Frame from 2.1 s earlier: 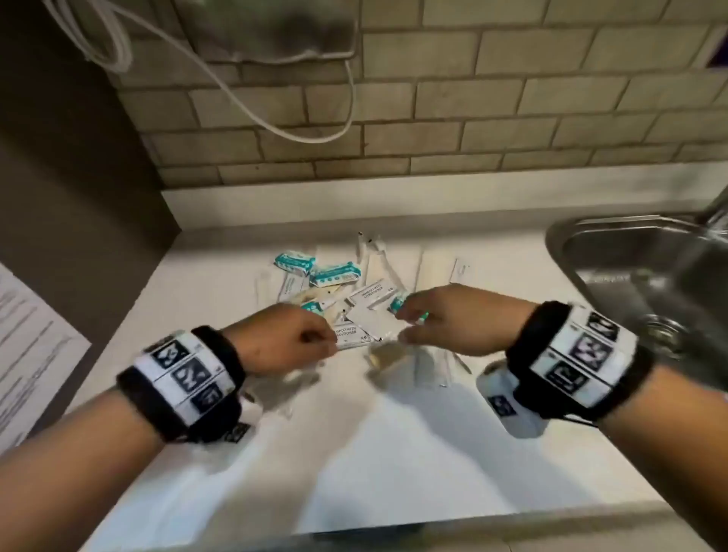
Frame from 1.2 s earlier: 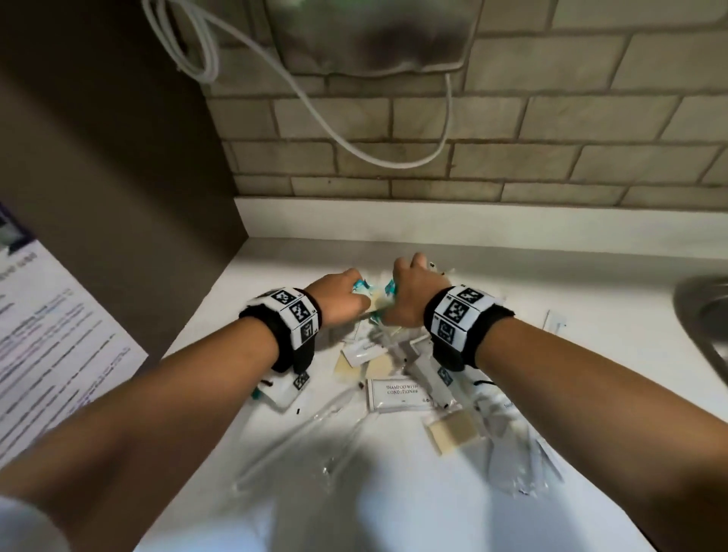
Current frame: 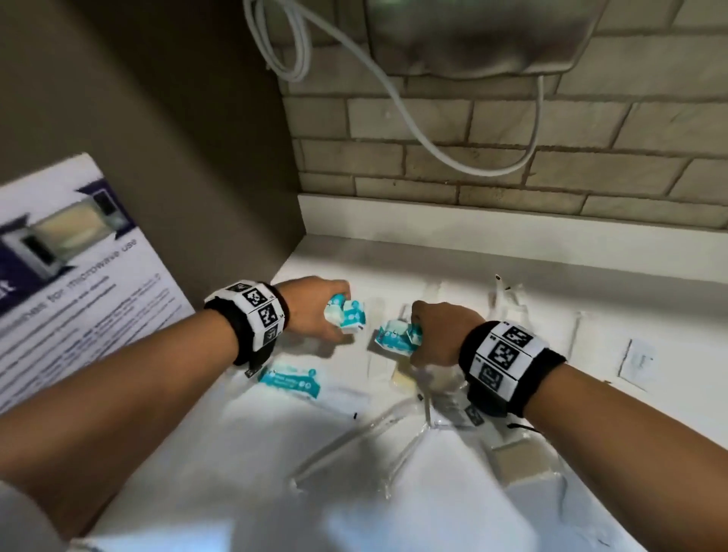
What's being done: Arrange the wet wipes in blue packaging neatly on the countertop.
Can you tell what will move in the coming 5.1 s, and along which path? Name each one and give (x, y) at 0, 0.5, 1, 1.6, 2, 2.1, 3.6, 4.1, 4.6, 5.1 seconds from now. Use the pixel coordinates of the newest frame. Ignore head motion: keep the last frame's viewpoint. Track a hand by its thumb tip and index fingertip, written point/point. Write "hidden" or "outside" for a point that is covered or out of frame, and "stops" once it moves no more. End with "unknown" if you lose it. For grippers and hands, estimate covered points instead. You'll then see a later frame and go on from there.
blue wet wipe packet: (404, 331) (349, 337) (334, 279) (329, 273) (312, 282) (310, 283) (282, 267) (291, 266) stops
blue wet wipe packet: (394, 341) (337, 347) (324, 285) (317, 299) (316, 301) (314, 301) (276, 285) (271, 285) stops
blue wet wipe packet: (351, 315) (295, 362) (305, 304) (303, 319) (296, 320) (296, 321) (264, 304) (260, 301) stops
blue wet wipe packet: (336, 308) (282, 358) (297, 307) (297, 337) (296, 342) (296, 344) (277, 321) stops
blue wet wipe packet: (290, 380) (293, 383) (303, 328) (296, 351) (284, 359) (284, 365) (268, 338) stops
left hand: (350, 344)/(346, 309) (277, 388)/(287, 358) (290, 330)/(310, 299) (276, 359)/(301, 324) (278, 376)/(290, 340) (280, 381)/(295, 349) (259, 334)/(273, 309) (249, 339)/(264, 313) (258, 337)/(269, 319) (255, 337)/(273, 312)
right hand: (410, 364)/(415, 326) (360, 364)/(362, 333) (334, 302)/(346, 278) (324, 291)/(337, 263) (314, 286)/(320, 271) (312, 287)/(319, 274) (274, 287)/(286, 279) (265, 309)/(274, 282) (263, 309)/(272, 277) (263, 311)/(270, 276)

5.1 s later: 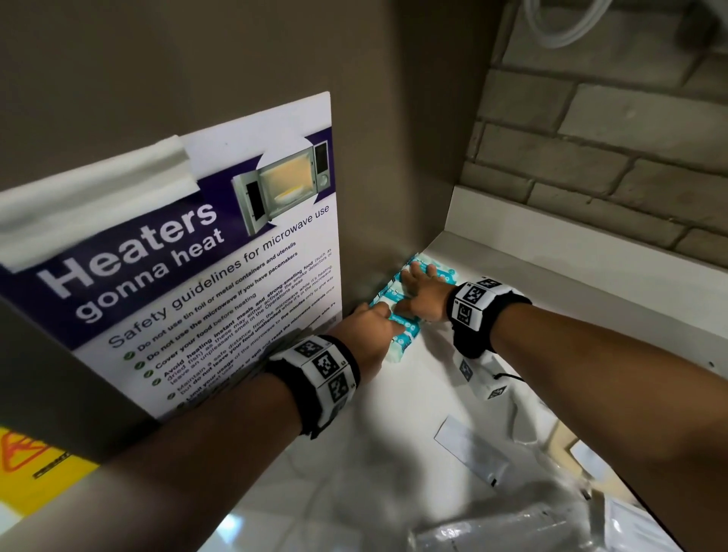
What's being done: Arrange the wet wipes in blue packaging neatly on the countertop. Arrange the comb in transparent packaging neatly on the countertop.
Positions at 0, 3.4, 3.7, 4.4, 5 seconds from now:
blue wet wipe packet: (402, 282) (422, 283) stops
blue wet wipe packet: (406, 326) (395, 315) stops
blue wet wipe packet: (397, 346) (380, 335) stops
comb in clear wrapper: hidden (514, 410) (492, 392) (444, 354) (462, 337)
left hand: (386, 339)/(408, 315) (538, 367)/(518, 358) (548, 368)/(530, 358) (476, 337)/(458, 324) (447, 364)/(435, 349)
right hand: (393, 307)/(404, 269) (624, 379)/(600, 349) (645, 384)/(621, 370) (490, 343)/(519, 321) (483, 380)/(492, 369)

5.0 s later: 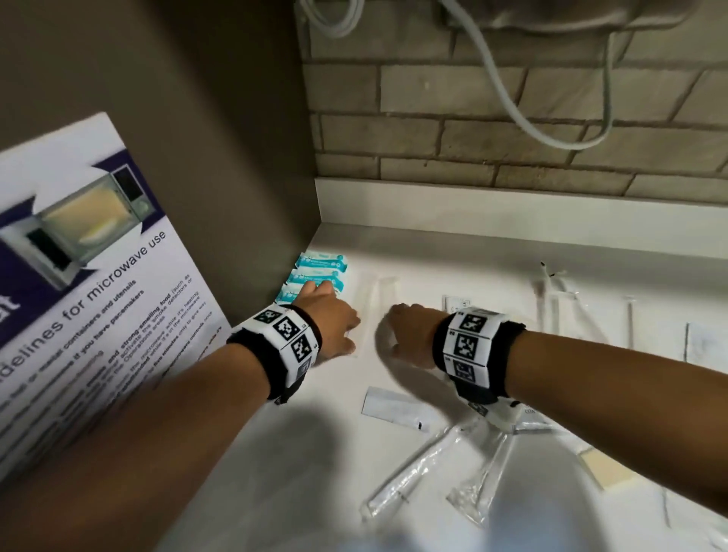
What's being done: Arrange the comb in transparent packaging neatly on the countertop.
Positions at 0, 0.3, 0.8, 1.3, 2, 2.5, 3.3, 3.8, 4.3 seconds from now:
comb in clear wrapper: (362, 313) (356, 303) (356, 298) (355, 298) (356, 303) stops
comb in clear wrapper: hidden (567, 317) (567, 317) (567, 317) hidden hidden hidden hidden (677, 281)
comb in clear wrapper: (639, 323) (639, 323) (639, 323) (639, 323) (639, 323) (661, 314) (673, 299) (683, 371) (705, 342)
left hand: (354, 343)/(340, 333) (354, 341)/(337, 332) (351, 335)/(344, 324) (350, 339)/(343, 325) (419, 309)/(414, 306) (602, 322)/(573, 309) (573, 316)/(553, 312) (595, 310)/(574, 307) (674, 272)/(648, 263)
right hand: (388, 344)/(395, 331) (378, 338)/(387, 327) (379, 339)/(380, 330) (374, 331)/(380, 324) (441, 312)/(443, 309) (641, 340)/(669, 349) (665, 332)/(682, 335) (687, 417)/(687, 416) (688, 393)/(699, 389)

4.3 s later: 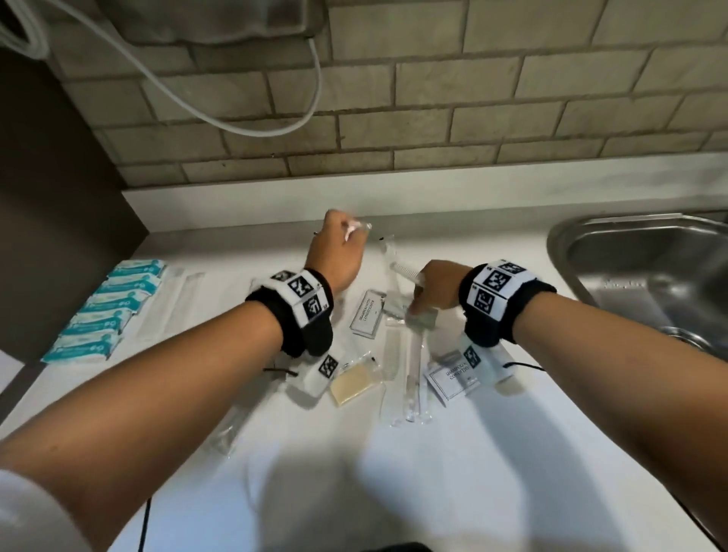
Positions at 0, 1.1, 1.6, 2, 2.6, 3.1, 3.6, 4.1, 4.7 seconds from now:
comb in clear wrapper: (355, 229) (359, 273) (266, 326) (152, 303) (169, 322) (143, 324) (189, 341) (217, 336) (220, 308)
comb in clear wrapper: (406, 272) (390, 244) (274, 265) (162, 251) (185, 271) (158, 279) (210, 294) (235, 297) (248, 287)
small white sachet: (175, 383) (175, 383) (175, 383) (175, 383) (175, 383) (190, 390) hidden hidden hidden
small white printed sachet: (260, 287) (260, 287) (260, 298) (260, 307) (260, 325) (261, 325) (261, 325) hidden hidden
toothbrush in clear wrapper: (231, 434) (231, 434) (231, 434) (231, 434) (231, 434) (228, 424) (367, 377) hidden hidden
left hand: (361, 222)/(354, 219) (377, 273)/(367, 281) (269, 270)/(273, 271) (167, 245)/(166, 255) (192, 265)/(189, 275) (165, 268)/(161, 277) (219, 284)/(209, 292) (235, 290)/(227, 302) (228, 276)/(222, 277)
right hand: (408, 314)/(423, 310) (378, 249)/(408, 264) (269, 234)/(283, 247) (203, 225)/(217, 248) (257, 376)/(259, 335) (160, 435)/(180, 383) (300, 364)/(299, 347) (246, 318)/(253, 290) (253, 300)/(269, 283)

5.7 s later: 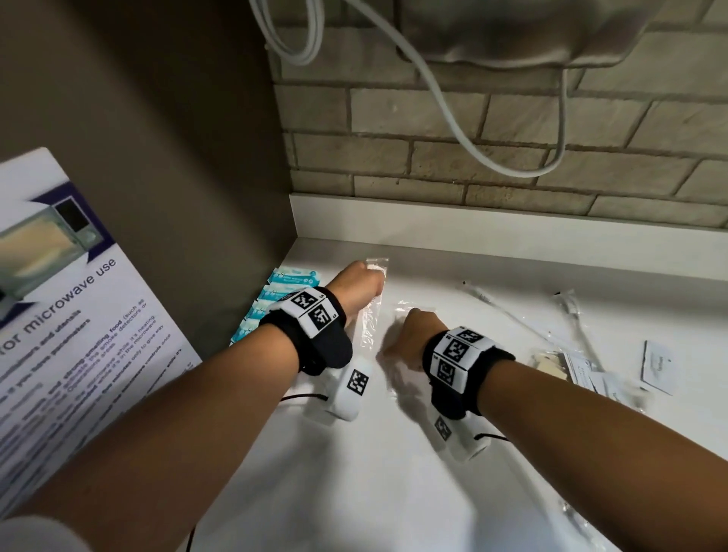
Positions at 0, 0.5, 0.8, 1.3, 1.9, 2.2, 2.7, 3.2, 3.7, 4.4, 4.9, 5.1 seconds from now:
comb in clear wrapper: (370, 310) (375, 355) (384, 357) (377, 339) (369, 322) (374, 324) (372, 323) (372, 322) (372, 314) stops
comb in clear wrapper: (398, 336) (406, 347) (405, 340) (398, 337) (390, 323) (393, 325) (393, 323) (393, 322) (396, 316) stops
left hand: (379, 284)/(387, 284) (389, 320)/(379, 291) (399, 324)/(388, 313) (381, 389)/(368, 379) (369, 365)/(359, 357) (360, 366)/(359, 365) (367, 365)/(359, 359) (366, 362)/(360, 355) (401, 371)/(395, 360) stops
right hand: (391, 361)/(405, 351) (422, 350)/(416, 334) (417, 340)/(418, 328) (399, 379)/(401, 362) (386, 367)/(392, 351) (389, 369)/(395, 350) (393, 364)/(398, 345) (404, 367)/(401, 331) (441, 374)/(434, 360) (427, 364)/(425, 354) stops

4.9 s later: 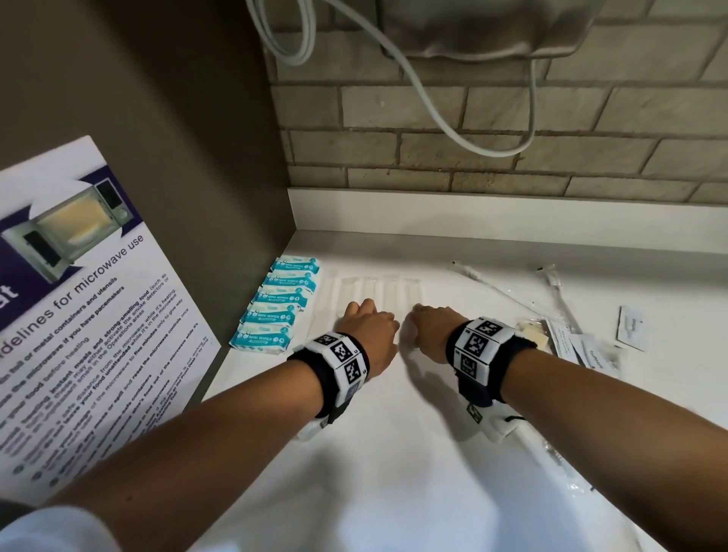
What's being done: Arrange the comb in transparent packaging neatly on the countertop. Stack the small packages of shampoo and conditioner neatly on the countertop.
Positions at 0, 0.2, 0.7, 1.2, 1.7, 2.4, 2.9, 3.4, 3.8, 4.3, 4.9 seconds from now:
small white printed sachet: hidden hidden hidden (488, 336) (488, 336) hidden hidden (501, 341) (502, 338) (525, 336) (564, 323)
small white sachet: hidden hidden hidden hidden hidden hidden (552, 363) (559, 339) (555, 322) (591, 369) (601, 417)
left hand: (398, 338)/(394, 330) (396, 341)/(392, 332) (350, 318)/(350, 300) (320, 333)/(313, 328) (319, 331)/(315, 323) (445, 317)/(449, 302) (520, 349)/(492, 328) (511, 361)/(496, 330) (508, 353)/(499, 326) (512, 340)/(508, 321) (557, 327)/(558, 327)
right hand: (425, 335)/(418, 326) (425, 334)/(418, 326) (374, 327)/(367, 311) (340, 325)/(344, 321) (339, 329)/(345, 320) (513, 314)/(496, 305) (574, 351)/(540, 331) (567, 345)/(553, 324) (569, 308)/(567, 306) (599, 351)/(594, 349) (614, 426)/(602, 415)

